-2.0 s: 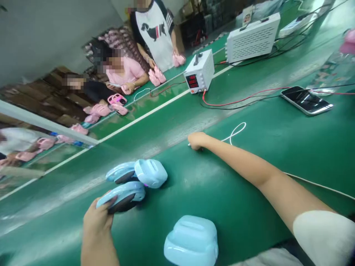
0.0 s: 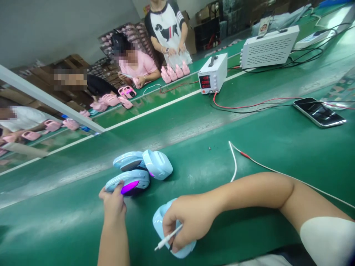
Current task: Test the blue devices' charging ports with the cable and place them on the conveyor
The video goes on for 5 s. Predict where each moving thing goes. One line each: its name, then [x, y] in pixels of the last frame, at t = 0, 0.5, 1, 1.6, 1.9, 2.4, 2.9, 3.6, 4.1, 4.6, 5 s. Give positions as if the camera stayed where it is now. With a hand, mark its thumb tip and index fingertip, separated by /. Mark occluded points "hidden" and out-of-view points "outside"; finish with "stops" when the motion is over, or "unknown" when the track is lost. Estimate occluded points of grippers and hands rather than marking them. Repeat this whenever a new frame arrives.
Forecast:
light blue speaker with handle: [173, 228] [179, 227] [172, 245] [174, 246] [174, 245] [175, 244] [174, 246] [175, 245] [176, 241] stops
left hand: [118, 180]/[107, 183] [175, 223]/[161, 207] [164, 240]/[153, 223] [164, 240]/[153, 223] [164, 240]/[153, 223] [165, 239]/[153, 221] [166, 240]/[155, 220] [167, 237]/[155, 221] [167, 233]/[155, 218] stops
right hand: [175, 253]/[173, 245] [176, 209]/[174, 205] [176, 226]/[171, 222] [178, 227]/[172, 228] [176, 230]/[171, 227] [179, 236]/[171, 220] [177, 237]/[174, 220] [178, 229]/[172, 216] [178, 228]/[173, 212] [178, 220]/[172, 214] [183, 235]/[173, 215]

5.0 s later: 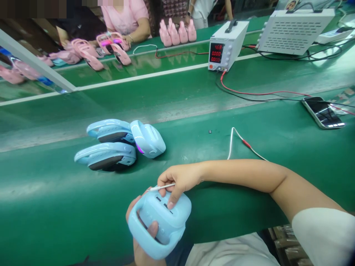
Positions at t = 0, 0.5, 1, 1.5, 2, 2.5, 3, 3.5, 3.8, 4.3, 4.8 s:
light blue speaker with handle: [160, 220] [161, 218] [162, 216] [161, 216] [166, 210] [174, 212] [135, 201] [103, 192] [102, 192] [98, 196] [98, 196]
light blue speaker with handle: [106, 157] [106, 157] [106, 157] [106, 157] [106, 157] [106, 157] [106, 157] [106, 157] [106, 157] [105, 159] [32, 154]
white charging cable: [233, 131] [233, 130] [233, 130] [232, 130] [240, 127] [246, 127] [245, 127] [245, 134] stops
left hand: [154, 216]/[139, 199] [157, 215]/[140, 198] [158, 212]/[141, 197] [157, 213]/[140, 198] [158, 205]/[141, 193] [173, 205]/[149, 193] unknown
right hand: [174, 219]/[164, 197] [170, 213]/[162, 194] [173, 212]/[164, 192] [170, 214]/[163, 192] [171, 193]/[167, 186] [170, 177]/[163, 184] [164, 207]/[147, 187] [163, 192]/[156, 178] [158, 169]/[152, 163] [81, 166]/[89, 160] unknown

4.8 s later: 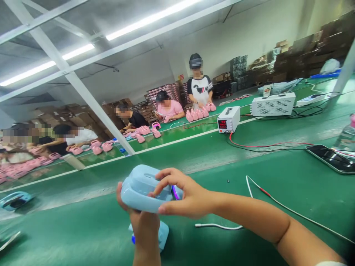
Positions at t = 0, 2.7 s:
light blue speaker with handle: [146, 190] [200, 154]
left hand: [151, 190]/[119, 187] [191, 151]/[188, 147]
right hand: [157, 213]/[155, 194] [221, 137]/[224, 135]

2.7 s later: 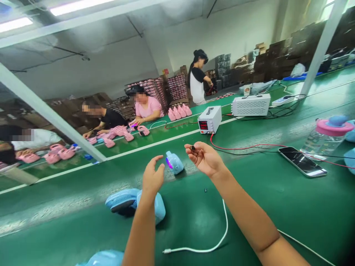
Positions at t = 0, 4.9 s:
right hand: [194, 147]/[196, 145] [180, 165]/[181, 160]

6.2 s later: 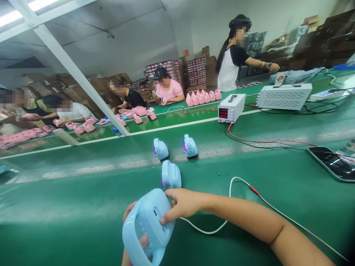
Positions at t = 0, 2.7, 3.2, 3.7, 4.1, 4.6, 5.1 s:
light blue speaker with handle: [149, 226] [195, 145] stops
right hand: [160, 231]/[165, 208] [174, 180]/[175, 168] [176, 181]/[175, 167] [177, 176]/[176, 171] [178, 175]/[179, 176] [187, 161]/[185, 166] [186, 164]/[186, 166]

